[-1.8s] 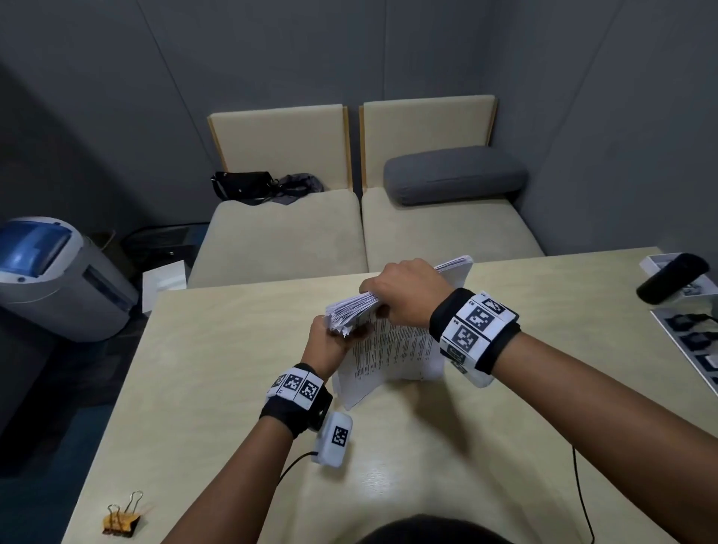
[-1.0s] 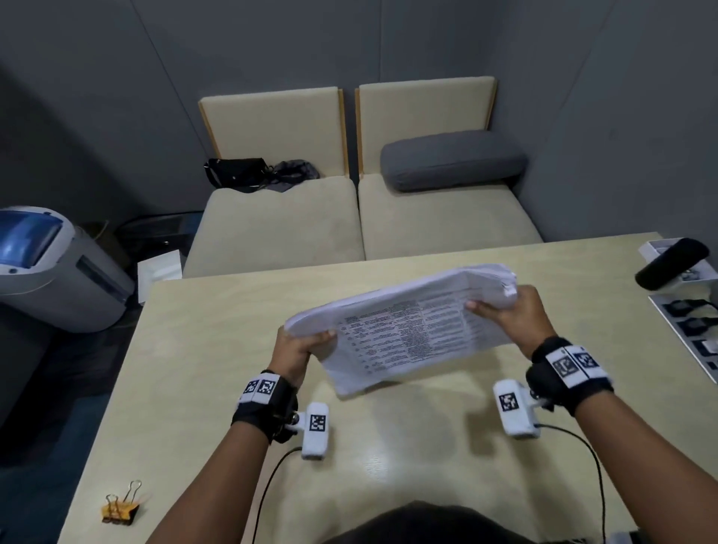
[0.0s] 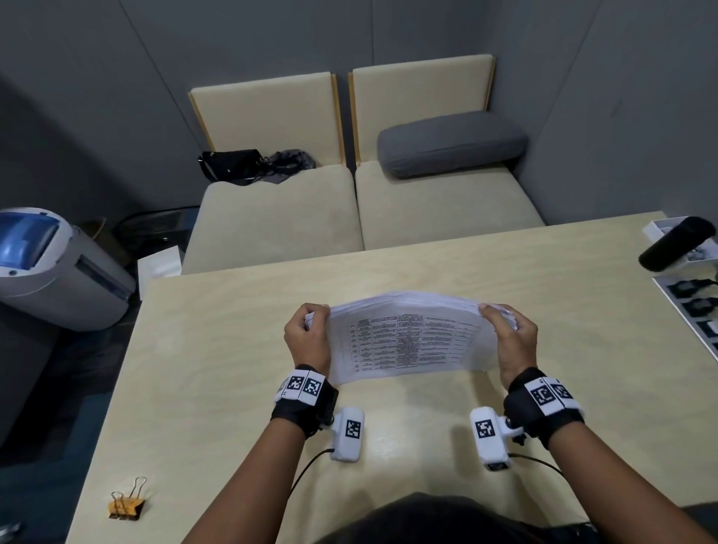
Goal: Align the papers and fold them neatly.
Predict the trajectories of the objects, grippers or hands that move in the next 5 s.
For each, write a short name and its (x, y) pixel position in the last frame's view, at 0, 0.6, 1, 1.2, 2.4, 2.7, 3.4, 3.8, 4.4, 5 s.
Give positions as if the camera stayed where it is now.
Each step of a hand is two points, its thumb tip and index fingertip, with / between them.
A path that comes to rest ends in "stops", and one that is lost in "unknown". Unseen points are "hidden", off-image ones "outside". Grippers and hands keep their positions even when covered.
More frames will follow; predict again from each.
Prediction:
stack of printed papers: (412, 337) (410, 342) (401, 342) (391, 340) (417, 309) (411, 297) (407, 287) (408, 273) (401, 274) (399, 344)
left hand: (324, 309)/(329, 321) (310, 303)/(311, 333) (309, 301)/(306, 334) (303, 304)/(315, 336) (375, 319)/(367, 302) (383, 316)/(373, 296) (374, 272)/(360, 255) (376, 263)/(363, 250) (377, 267)/(367, 252) (370, 322)/(361, 302)
right hand: (482, 305)/(482, 309) (496, 296)/(492, 300) (392, 341)/(402, 280) (389, 336)/(383, 291) (437, 316)/(446, 297) (421, 305)/(433, 290) (429, 270)/(441, 247) (424, 267)/(443, 250) (410, 275)/(428, 257) (439, 271)/(450, 231)

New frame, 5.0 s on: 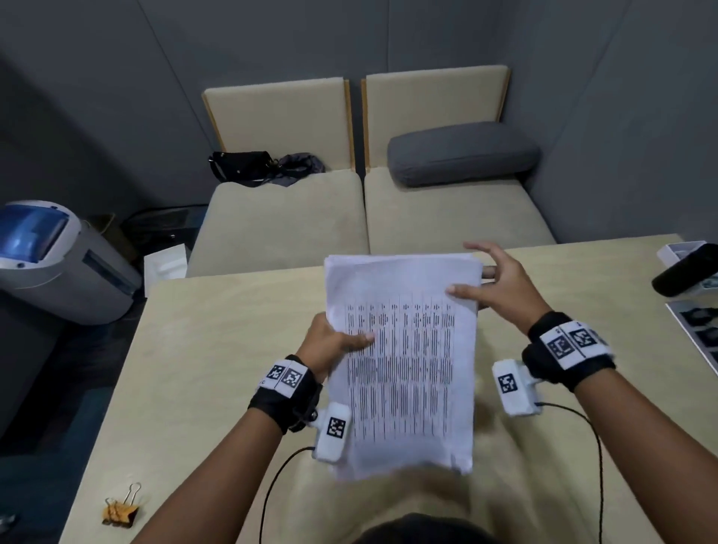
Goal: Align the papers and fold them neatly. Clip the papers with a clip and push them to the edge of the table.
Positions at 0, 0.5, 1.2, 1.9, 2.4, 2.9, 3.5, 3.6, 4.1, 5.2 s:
stack of printed papers: (404, 365) (382, 445) (378, 440) (380, 443) (380, 443) (380, 443) (380, 443) (380, 443) (380, 443) (388, 441)
orange binder clip: (120, 513) (120, 513) (120, 513) (123, 510) (192, 441) (358, 297) (324, 267) (315, 282) (351, 307) (388, 340)
left hand: (374, 340)/(367, 318) (360, 420)/(344, 422) (343, 357)/(342, 359) (137, 475)/(146, 467) (184, 438)/(189, 438) (350, 294)/(351, 294) (315, 271)/(323, 261) (305, 280)/(317, 272) (340, 294)/(344, 297) (371, 323)/(362, 321)
right hand: (448, 292)/(461, 250) (396, 360)/(386, 329) (396, 360)/(389, 361) (391, 359)/(390, 355) (397, 357)/(393, 357) (393, 364)/(394, 356) (392, 361)/(394, 360) (393, 362)/(393, 359) (398, 361)/(395, 361) (401, 353)/(400, 362)

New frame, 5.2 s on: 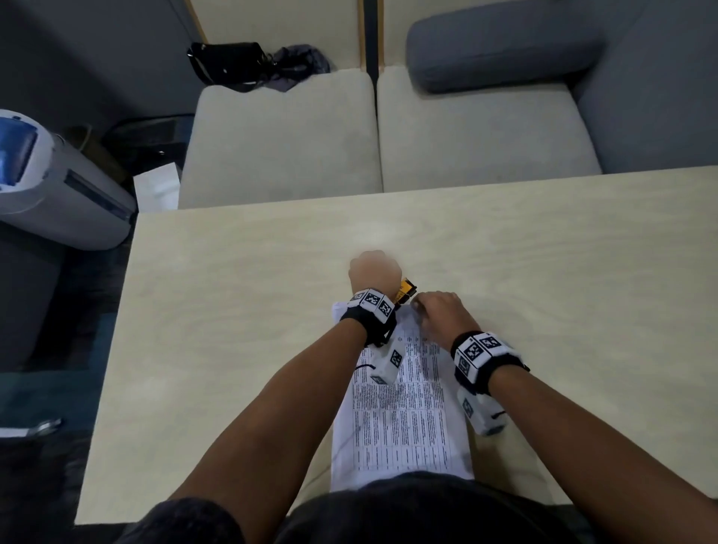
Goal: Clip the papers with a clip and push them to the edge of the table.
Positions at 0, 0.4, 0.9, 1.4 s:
orange binder clip: (405, 292) (405, 289) (393, 312) (386, 306)
left hand: (385, 271)/(377, 272) (385, 266)/(377, 268) (391, 280)/(386, 288) (344, 327)/(340, 319)
right hand: (419, 306)/(417, 315) (414, 303)/(415, 312) (411, 302)/(414, 300) (447, 316)/(441, 308)

